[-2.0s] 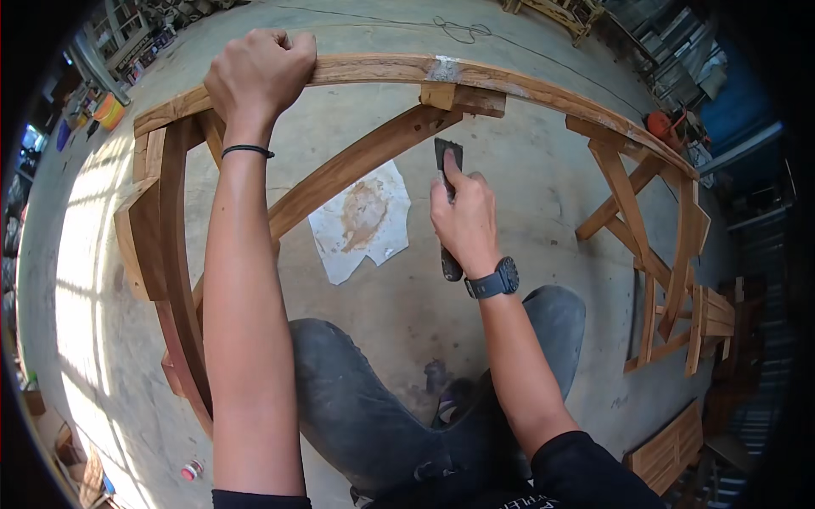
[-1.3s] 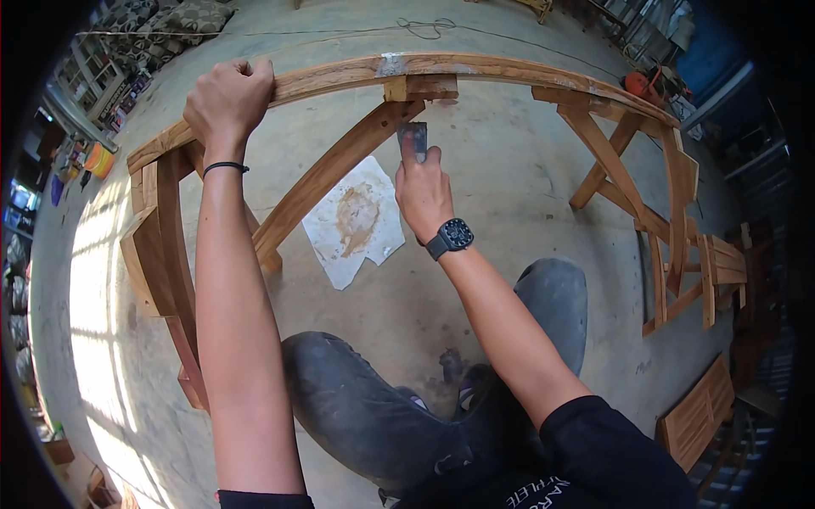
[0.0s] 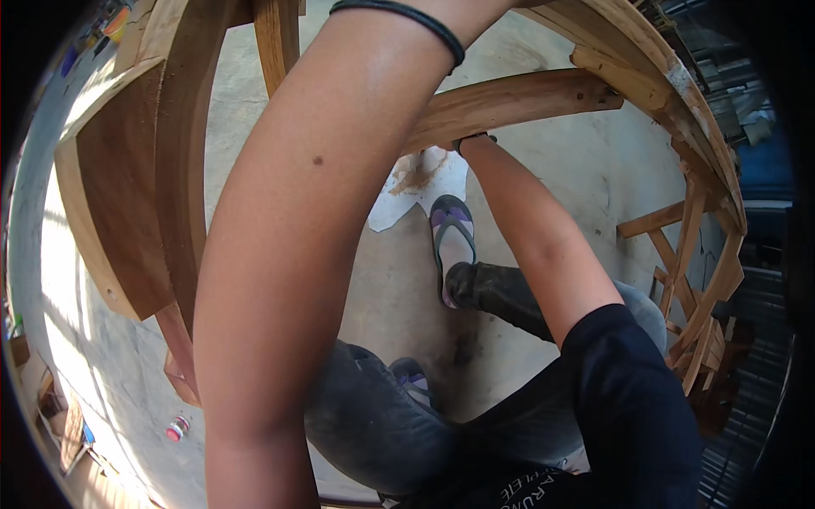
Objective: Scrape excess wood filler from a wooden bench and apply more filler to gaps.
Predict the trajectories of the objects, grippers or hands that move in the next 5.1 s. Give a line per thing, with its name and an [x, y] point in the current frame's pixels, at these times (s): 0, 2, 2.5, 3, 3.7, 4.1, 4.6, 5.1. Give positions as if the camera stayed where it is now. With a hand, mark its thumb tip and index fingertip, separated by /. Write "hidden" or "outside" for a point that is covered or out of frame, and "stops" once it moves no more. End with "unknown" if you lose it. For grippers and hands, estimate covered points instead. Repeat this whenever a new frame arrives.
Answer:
metal putty knife: hidden [453, 152] [444, 165] [434, 178] [605, 250] [589, 189] [581, 142] [581, 136]
right hand: [430, 122]/[424, 109] [448, 166]/[442, 163] [404, 138]/[406, 125] [430, 186]/[417, 179] [635, 254]/[596, 204] [590, 190]/[592, 153] [570, 156]/[589, 113] [576, 163]/[587, 110]

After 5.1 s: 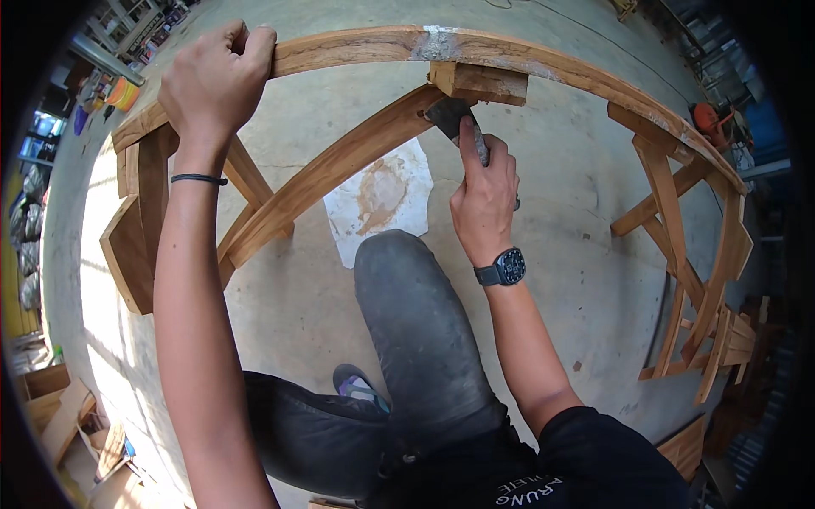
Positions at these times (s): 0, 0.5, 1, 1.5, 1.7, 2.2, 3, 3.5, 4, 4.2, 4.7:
metal putty knife: [472, 148] [470, 157] [467, 150] [464, 151] [468, 165] [471, 152] [469, 197] [451, 158] [455, 162] [479, 147] [506, 183]
left hand: [258, 30]/[242, 47] [267, 28]/[256, 44] [275, 22]/[258, 39] [275, 23]/[261, 39] [272, 21]/[260, 37] [276, 24]/[266, 41] [273, 29]/[264, 49] [275, 24]/[266, 44] [271, 29]/[264, 46] [270, 28]/[263, 45] [276, 24]/[268, 45]
right hand: [480, 176]/[467, 120] [472, 181]/[471, 129] [456, 160]/[471, 118] [449, 155]/[474, 118] [457, 168]/[476, 131] [460, 161]/[467, 122] [459, 197]/[469, 161] [437, 161]/[457, 123] [457, 161]/[437, 119] [482, 151]/[449, 115] [492, 182]/[499, 135]

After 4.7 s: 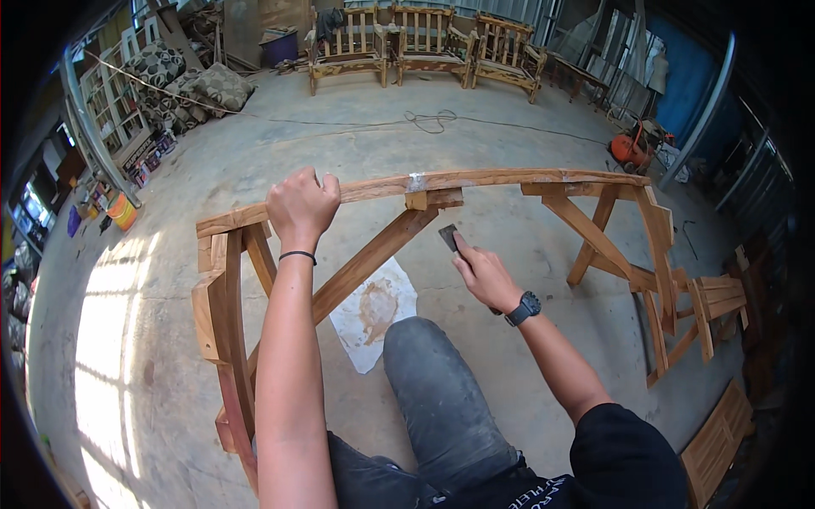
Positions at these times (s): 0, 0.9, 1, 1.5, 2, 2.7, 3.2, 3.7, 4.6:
metal putty knife: [466, 260] [429, 245] [428, 251] [431, 255] [428, 247] [416, 259] [431, 265] [419, 262] [438, 246]
right hand: [457, 262]/[453, 231] [429, 254]/[429, 220] [433, 257]/[432, 224] [425, 240]/[430, 224] [421, 241]/[426, 218] [408, 243]/[413, 238] [422, 272]/[423, 249] [419, 267]/[405, 240] [430, 250]/[416, 231]

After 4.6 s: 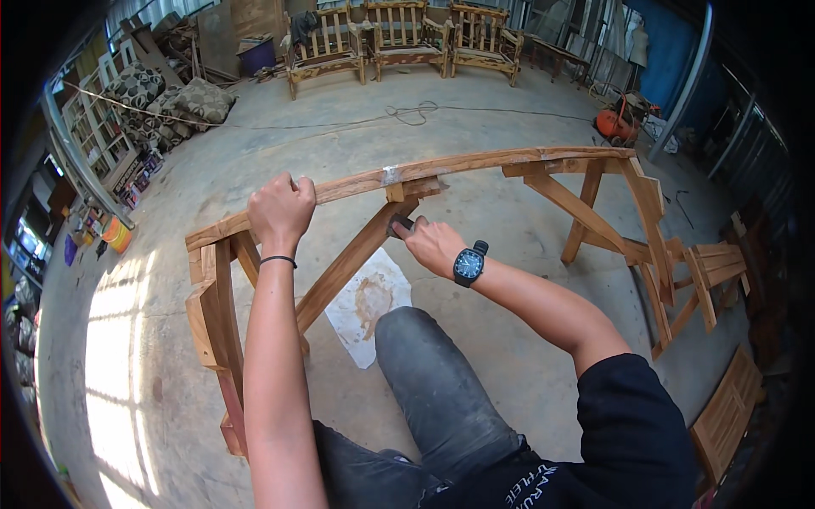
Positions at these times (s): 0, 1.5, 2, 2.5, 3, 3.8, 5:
metal putty knife: [425, 235] [413, 254] [420, 241] [431, 253] [451, 222] [417, 239] [451, 266]
right hand: [417, 240]/[402, 223] [407, 261]/[410, 233] [411, 245]/[414, 218] [432, 258]/[420, 235] [449, 225]/[423, 207] [413, 245]/[415, 214] [449, 250]/[427, 242]

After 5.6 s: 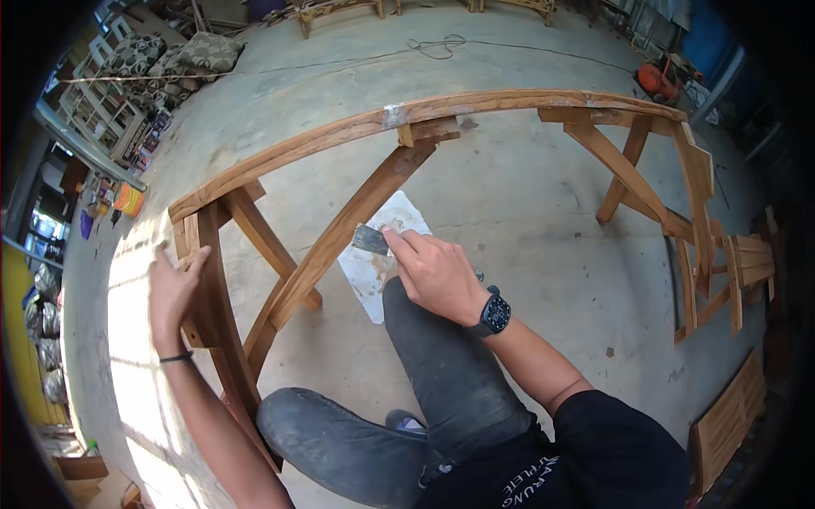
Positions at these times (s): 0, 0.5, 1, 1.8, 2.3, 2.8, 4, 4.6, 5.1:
metal putty knife: [405, 252] [404, 266] [414, 272] [412, 271] [411, 272] [410, 271] [593, 187] [583, 131] [583, 139]
left hand: [172, 245]/[148, 248] [186, 246]/[181, 248] [188, 241]/[186, 247] [182, 248]/[184, 246] [182, 250]/[184, 250] [183, 252]/[186, 250] [194, 273]/[178, 264] [204, 291]/[182, 277] [169, 288]/[198, 286]
right hand: [403, 261]/[389, 232] [404, 274]/[391, 250] [411, 276]/[397, 254] [413, 277]/[399, 253] [412, 278]/[397, 253] [410, 277]/[397, 251] [601, 144]/[592, 161] [562, 106]/[564, 116] [542, 115]/[555, 128]

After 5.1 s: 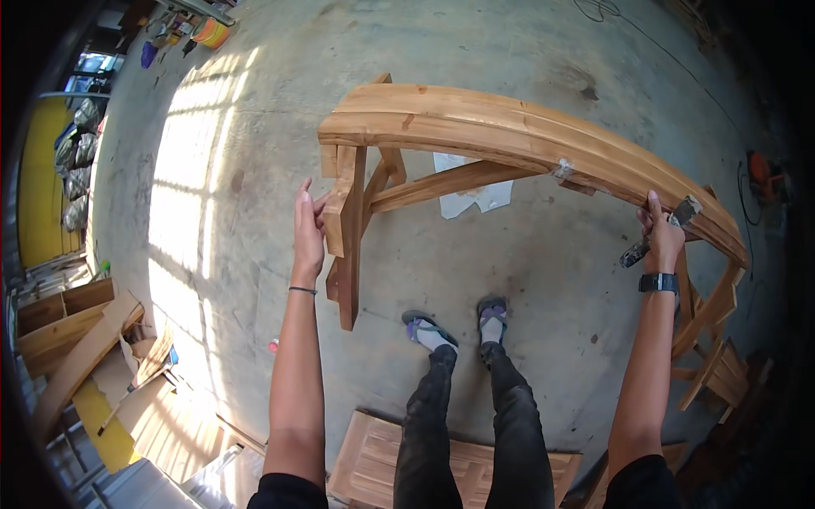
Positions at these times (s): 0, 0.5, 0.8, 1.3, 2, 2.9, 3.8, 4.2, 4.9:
metal putty knife: [662, 230] [655, 238] [515, 299] [477, 309] [412, 268] [390, 175] [398, 274] [392, 183] [383, 201]
left hand: [304, 192]/[325, 185] [316, 201]/[339, 201] [305, 204]/[324, 196] [299, 204]/[321, 192] [351, 209]/[357, 197] [347, 212]/[370, 216] [351, 216]/[368, 228] stops
right hand: [650, 193]/[652, 205] [649, 197]/[648, 208] [505, 282]/[500, 289] [465, 306]/[461, 293] [411, 276]/[401, 270] [393, 191]/[385, 155] [401, 284]/[385, 258] [398, 188]/[392, 174] [388, 203]/[378, 191]

